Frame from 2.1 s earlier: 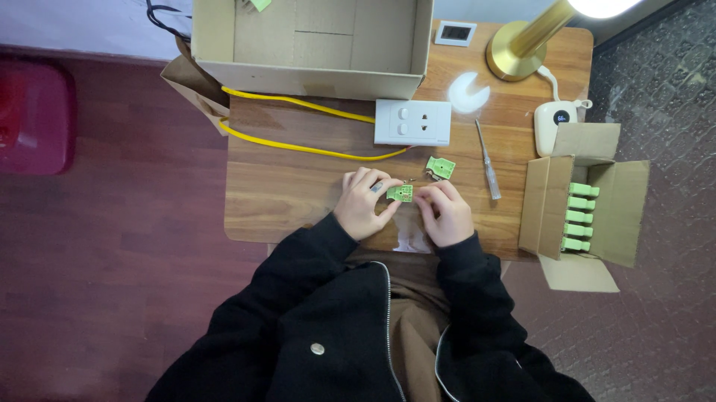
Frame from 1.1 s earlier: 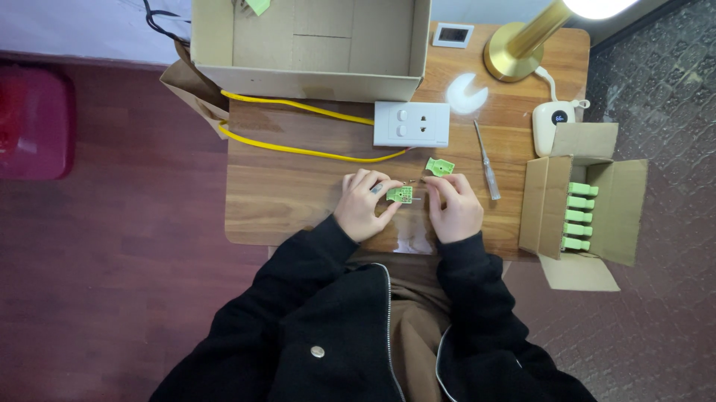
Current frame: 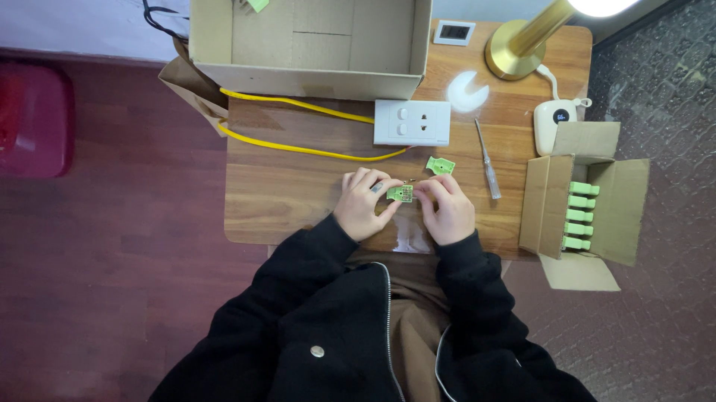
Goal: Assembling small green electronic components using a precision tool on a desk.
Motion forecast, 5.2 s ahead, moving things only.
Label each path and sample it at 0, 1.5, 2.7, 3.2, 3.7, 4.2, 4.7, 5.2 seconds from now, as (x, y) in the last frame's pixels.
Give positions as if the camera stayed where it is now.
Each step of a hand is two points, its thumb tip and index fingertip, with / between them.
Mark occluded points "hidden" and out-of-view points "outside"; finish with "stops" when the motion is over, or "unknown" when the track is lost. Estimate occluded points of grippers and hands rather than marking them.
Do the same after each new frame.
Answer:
green plug cover half: (441, 165) (436, 173) (402, 193) (403, 197) stops
left hand: (399, 204)/(400, 187) (398, 204)/(401, 187) (394, 207)/(402, 178) (394, 193)/(399, 186) (395, 205)/(399, 199) (397, 184)/(397, 181) (401, 183)/(395, 181) (399, 204)/(392, 199)
right hand: (415, 190)/(418, 191) (437, 183)/(446, 169) (404, 205)/(407, 186) (403, 206)/(404, 190) (408, 207)/(410, 198) (404, 210)/(408, 192) stops

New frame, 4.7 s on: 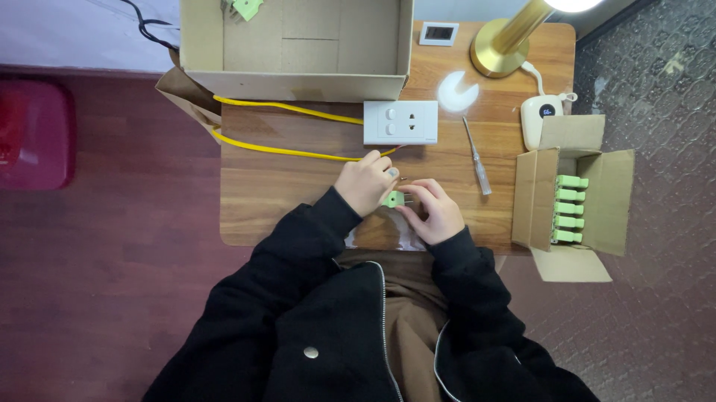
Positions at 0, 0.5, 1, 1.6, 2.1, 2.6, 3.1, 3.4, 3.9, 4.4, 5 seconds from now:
green two-pin plug body: (394, 199) (397, 199) (396, 199) (393, 198) (393, 181) (386, 171) stops
green plug cover half: (394, 198) (398, 198) (397, 198) (393, 197) (392, 180) hidden hidden hidden hidden hidden hidden
clear-handled screwdriver: (478, 160) (478, 160) (478, 160) (478, 160) (478, 160) (478, 160) (478, 160) (478, 160) (478, 160) (477, 159) (469, 177)
tiny metal screw: (403, 178) (403, 178) (403, 178) (403, 178) (402, 178) (401, 178) (398, 180) (391, 179) stops
left hand: (393, 182)/(387, 180) (391, 202)/(384, 197) (389, 211)/(387, 200) (386, 202)/(383, 201) (384, 191)/(388, 175) (377, 175)/(385, 169) (381, 179)/(386, 173) stops
right hand: (397, 208)/(400, 190) (397, 206)/(399, 189) (398, 206)/(400, 189) (400, 206)/(400, 188) (423, 190)/(423, 177) (407, 179)/(407, 180) (401, 179)/(400, 182) (394, 176)/(393, 179) (395, 178)/(394, 177) (476, 176)/(487, 170) (477, 189)/(483, 181)

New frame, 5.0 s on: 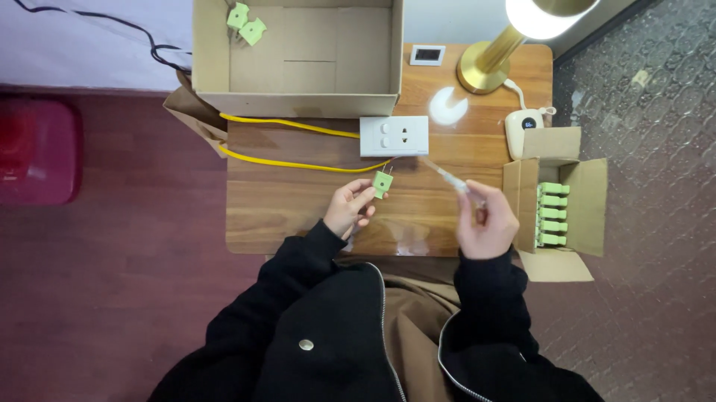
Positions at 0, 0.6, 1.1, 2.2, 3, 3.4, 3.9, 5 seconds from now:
clear-handled screwdriver: (454, 182) (414, 201) (411, 201) stops
right hand: (462, 193)/(468, 186) (430, 213)/(419, 204) (420, 212)/(415, 206) (419, 208)/(417, 197) (417, 205)/(414, 198) (415, 211)/(416, 198) (412, 210)/(410, 195) (414, 204)/(422, 212)

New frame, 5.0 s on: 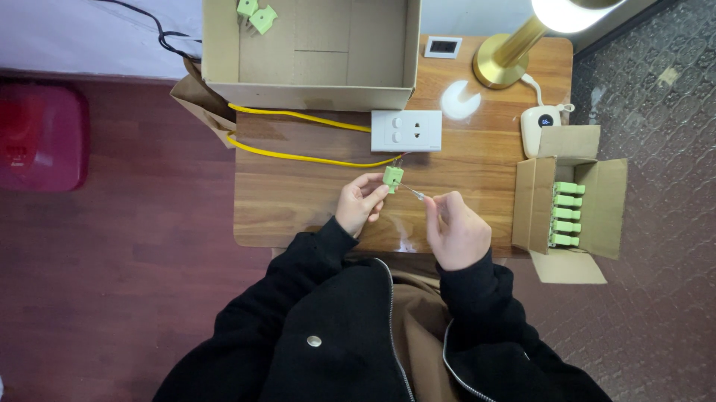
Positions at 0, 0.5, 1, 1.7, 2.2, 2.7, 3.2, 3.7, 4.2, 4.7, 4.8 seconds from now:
green two-pin plug body: (393, 178) (391, 176) (391, 178) (389, 176) (391, 176) (386, 171) (387, 171) (387, 171) (383, 187) (501, 91) (494, 100)
clear-handled screwdriver: (422, 197) (427, 197) (423, 197) (422, 196) (425, 198) (445, 185) (469, 179) (461, 176) (358, 116) stops
left hand: (388, 187)/(388, 177) (388, 185)/(388, 175) (388, 186)/(388, 176) (387, 185)/(385, 175) (389, 186)/(386, 175) (384, 181)/(383, 169) (385, 181)/(384, 169) (383, 178)/(384, 171) (384, 193)/(381, 170) (499, 100)/(499, 83) (481, 95)/(485, 86)
right hand: (427, 202)/(435, 210) (431, 206)/(439, 197) (431, 201)/(440, 211) (429, 204)/(433, 205) (426, 203)/(434, 209) (457, 189)/(461, 189) (475, 190)/(483, 188) (464, 187)/(473, 182) (452, 155)/(451, 152) (432, 136)/(431, 132) (434, 131)/(433, 127)

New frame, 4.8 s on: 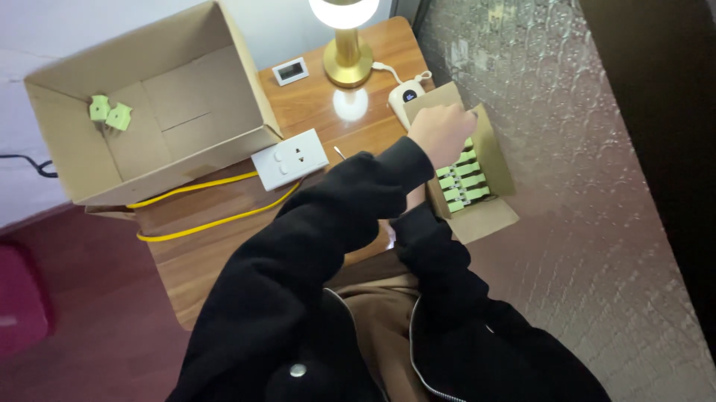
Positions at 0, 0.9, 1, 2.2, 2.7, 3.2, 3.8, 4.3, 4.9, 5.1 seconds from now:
green two-pin plug body: (468, 143) (530, 212) stops
clear-handled screwdriver: (339, 153) (339, 153) (339, 153) (339, 153) (339, 153) (339, 153) (426, 202) (432, 196) (382, 197) (382, 197)
green two-pin plug: (119, 116) (119, 116) (119, 116) (260, 54) (291, 42) (350, 209) (355, 208) (349, 201) stops
left hand: (456, 139)/(459, 131) (442, 144)/(445, 145) (423, 165)/(424, 162) (260, 59)/(258, 51) (299, 58)/(308, 29) (368, 218)/(358, 210) (378, 226)/(368, 213) (381, 223)/(375, 207) stops
right hand: (416, 169)/(415, 166) (415, 176)/(416, 171) (414, 172)/(415, 167) (463, 193)/(462, 187) (464, 199)/(461, 192) (458, 204)/(457, 198) (439, 218)/(451, 215) (454, 208)/(466, 211) (387, 200)/(400, 199) (384, 200)/(399, 201)

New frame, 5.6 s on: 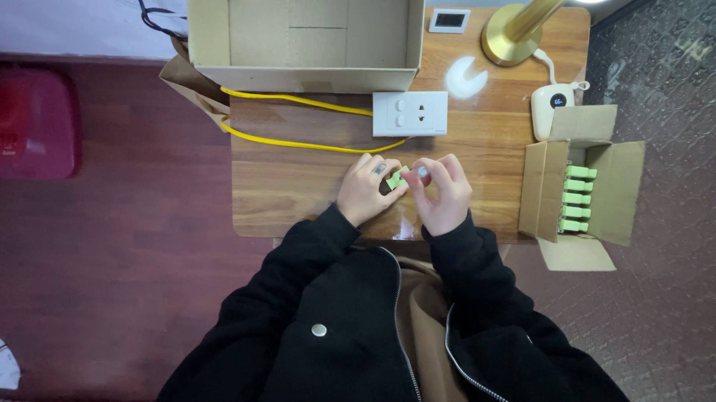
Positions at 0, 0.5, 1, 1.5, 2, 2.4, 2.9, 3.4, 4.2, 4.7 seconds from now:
right hand: (407, 168)/(414, 167) (405, 187)/(422, 169) (402, 189)/(412, 166) (420, 175)/(405, 161) (427, 170)/(407, 169) (403, 189)/(418, 177) (406, 193)/(418, 169) (423, 173)/(404, 162) (427, 172)/(412, 156) (405, 183)/(413, 172)

